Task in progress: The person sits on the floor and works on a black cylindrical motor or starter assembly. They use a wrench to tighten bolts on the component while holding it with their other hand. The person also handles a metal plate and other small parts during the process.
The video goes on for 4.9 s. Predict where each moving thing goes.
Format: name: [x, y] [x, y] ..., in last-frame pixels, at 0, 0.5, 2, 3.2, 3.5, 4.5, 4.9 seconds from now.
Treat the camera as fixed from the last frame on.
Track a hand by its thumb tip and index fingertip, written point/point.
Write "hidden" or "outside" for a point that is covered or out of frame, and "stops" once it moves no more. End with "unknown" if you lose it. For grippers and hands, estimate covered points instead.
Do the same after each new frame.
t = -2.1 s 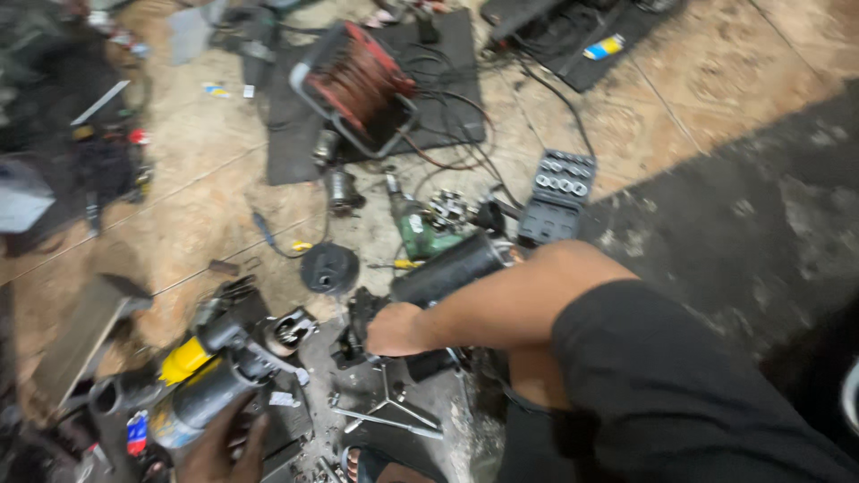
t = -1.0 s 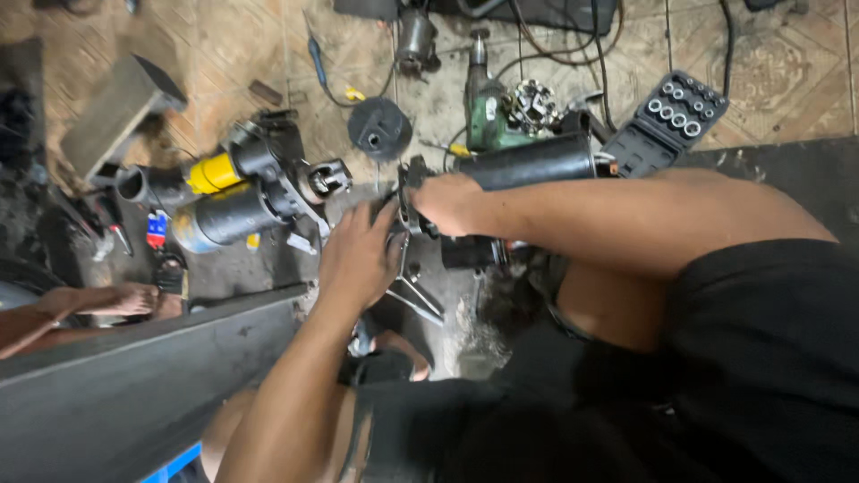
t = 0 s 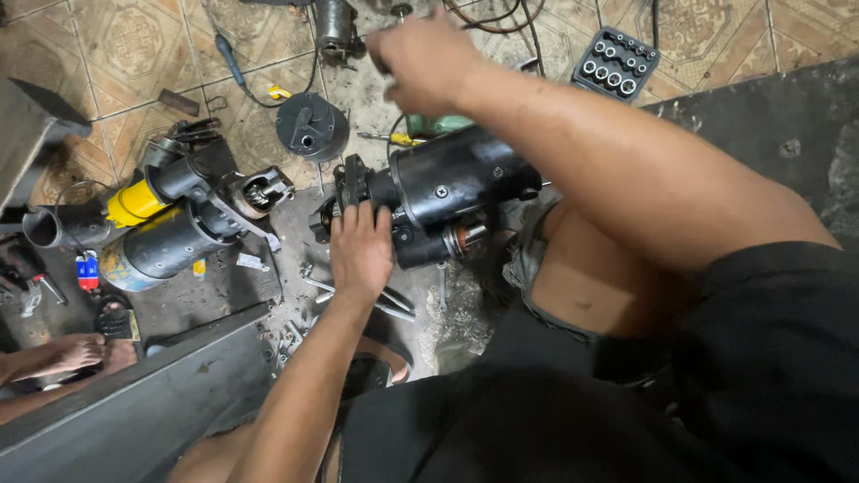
black starter motor: [436, 190] [435, 188] [432, 169] [436, 172] stops
small dark metal part: [378, 56] [382, 11] hidden hidden hidden hidden hidden
left hand: [370, 249]/[379, 222] [373, 234]/[381, 218] [406, 236]/[401, 201] [385, 229]/[395, 212] [392, 223]/[396, 205] [385, 219]/[399, 205] [382, 230]/[400, 204]
right hand: [385, 99]/[377, 72] [365, 25]/[398, 46] unknown

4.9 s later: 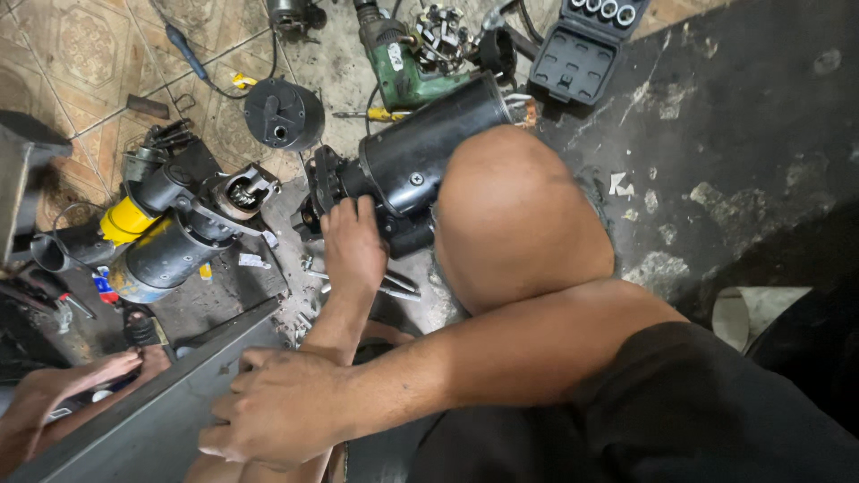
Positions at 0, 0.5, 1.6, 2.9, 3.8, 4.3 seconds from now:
black starter motor: [409, 164] [418, 169] [408, 190] [445, 175] [433, 182] [437, 179]
left hand: [355, 239]/[370, 208] [374, 195]/[385, 208] [384, 202]/[392, 198] [397, 190]/[388, 164] [381, 208]/[372, 183] [350, 199]/[350, 170]
right hand: [245, 446]/[226, 438] outside/[196, 453] [295, 312]/[298, 297] [324, 288]/[316, 272] [321, 289]/[320, 268] [321, 294]/[324, 272]

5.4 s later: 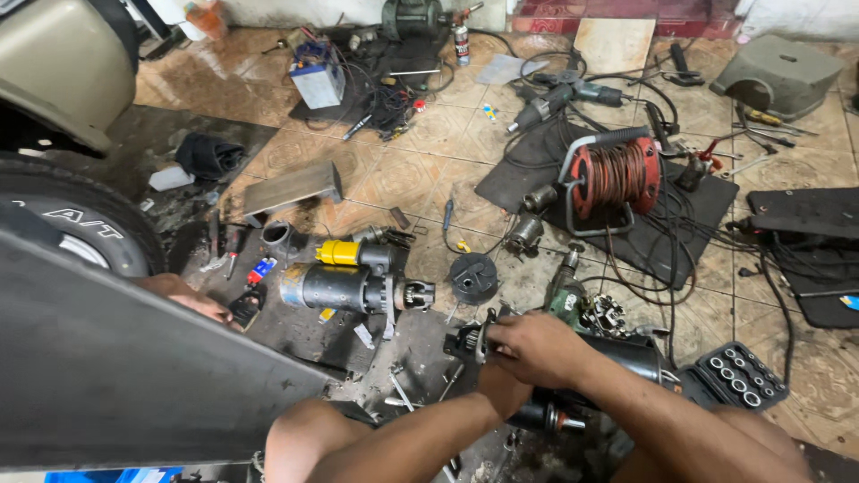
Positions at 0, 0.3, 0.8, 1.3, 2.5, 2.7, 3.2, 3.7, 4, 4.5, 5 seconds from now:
black starter motor: [577, 376] [570, 376] [545, 374] [548, 374] [551, 371] [555, 374] [555, 374] [555, 374] [555, 374] [554, 383] [569, 396]
long steel ratchet wrench: [404, 396] [404, 396] [404, 396] [404, 396] [404, 396] [404, 396] [404, 396] [407, 413] [398, 385] [493, 356] [504, 281]
small dark metal part: hidden [493, 329] [531, 277] [536, 274] [537, 271] [535, 278] [541, 278] [547, 279] [531, 288] hidden hidden
left hand: [534, 358]/[532, 353] [530, 365]/[531, 374] [515, 373]/[517, 370] [515, 375]/[520, 369] [517, 366]/[528, 361] [509, 354]/[510, 352] [423, 407]/[413, 408] [419, 415]/[413, 422] [408, 392]/[403, 392] [473, 383]/[478, 384] [506, 309]/[500, 318]
right hand: [493, 359]/[494, 348] [477, 341]/[487, 330] [517, 288]/[530, 286] [522, 284]/[541, 282] [523, 279]/[530, 274] [521, 290]/[535, 291] [530, 334]/[534, 341] [533, 286]/[537, 284] [520, 296]/[520, 293] [512, 356]/[492, 345] [516, 350]/[518, 358]

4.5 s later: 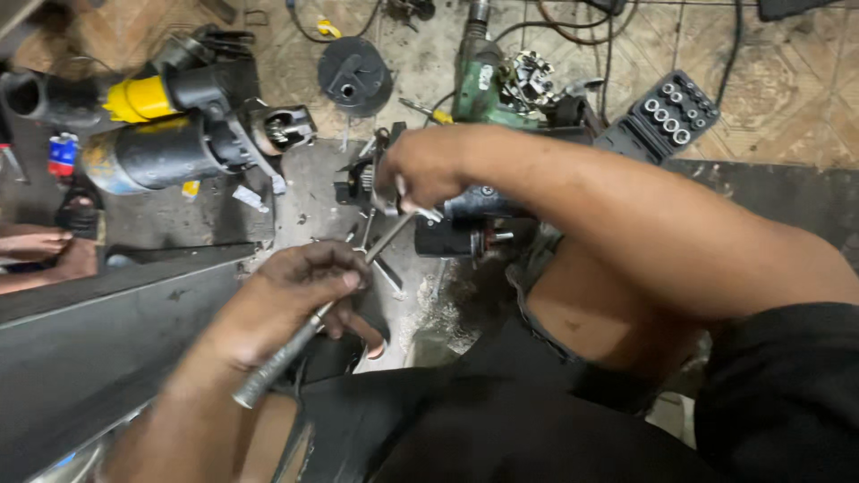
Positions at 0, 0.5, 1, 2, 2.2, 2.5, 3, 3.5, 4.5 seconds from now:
black starter motor: [470, 199] [488, 205] [510, 200] [492, 198] [486, 196] [487, 195] [486, 196] [485, 203] [474, 201]
long steel ratchet wrench: [329, 302] [283, 192] [335, 144] [315, 153] [325, 132] [342, 136] [351, 126] [410, 193] [417, 275]
left hand: [350, 279]/[362, 271] [353, 174]/[353, 186] [377, 153]/[361, 82] [366, 86]/[350, 55] [374, 76]/[355, 45] [378, 34]/[376, 51] [388, 32]/[383, 36] [413, 205]/[416, 187] [419, 307]/[414, 288]
right hand: [402, 209]/[374, 198] [408, 192]/[414, 201] [418, 203]/[415, 194] [423, 209]/[422, 182] [401, 207]/[399, 190] [383, 191]/[385, 174] [389, 182]/[402, 176] [417, 211]/[417, 204] [432, 188]/[421, 196]

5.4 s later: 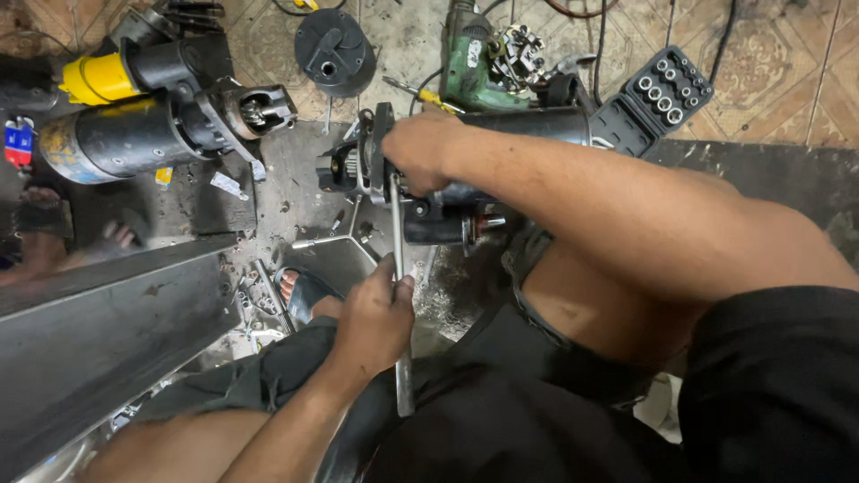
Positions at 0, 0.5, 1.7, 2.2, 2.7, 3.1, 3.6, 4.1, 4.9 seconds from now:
black starter motor: [470, 164] [466, 162] [463, 186] [472, 175] [483, 159] [481, 156] [485, 155] [485, 157] [480, 152]
long steel ratchet wrench: [400, 282] [385, 277] hidden [406, 257] [407, 294] [393, 286] [421, 279] [408, 278] [424, 285]
left hand: [409, 283]/[400, 265] [396, 259]/[404, 256] unknown
right hand: [416, 181]/[415, 173] [419, 176]/[417, 171] [415, 177]/[399, 163] [409, 190]/[401, 180] [413, 184]/[411, 180] [422, 187]/[420, 184] [419, 184]/[413, 177] [412, 187]/[411, 182] [418, 182]/[415, 176]

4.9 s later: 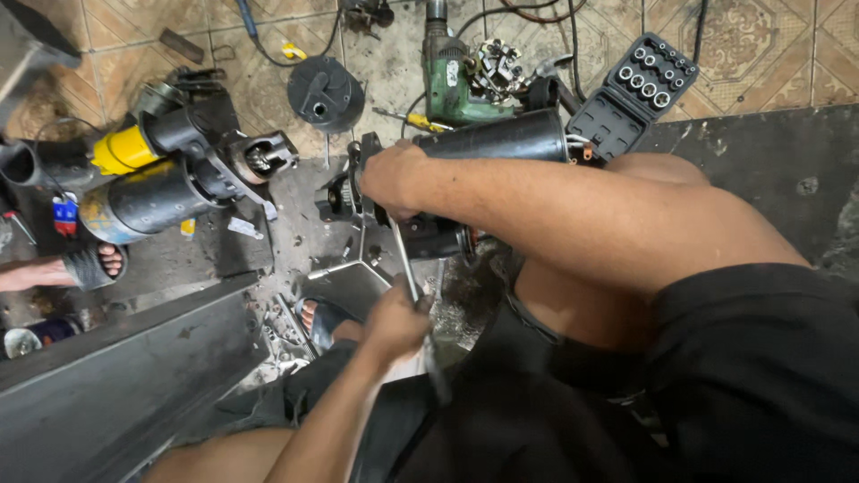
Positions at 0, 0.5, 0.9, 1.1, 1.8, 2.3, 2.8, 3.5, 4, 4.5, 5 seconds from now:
long steel ratchet wrench: [416, 298] [397, 279] [396, 307] [390, 311] [416, 277] [399, 309] [377, 306] [406, 274] [412, 312] [417, 282] [405, 308]
left hand: [430, 306]/[411, 290] [411, 288]/[394, 285] [404, 278]/[395, 275] [398, 266]/[389, 266] [423, 286]/[403, 272] [415, 289]/[401, 277] [400, 280]/[400, 280] [415, 286]/[396, 269] [415, 279]/[402, 265] [424, 282]/[408, 269] [411, 293]/[398, 275]

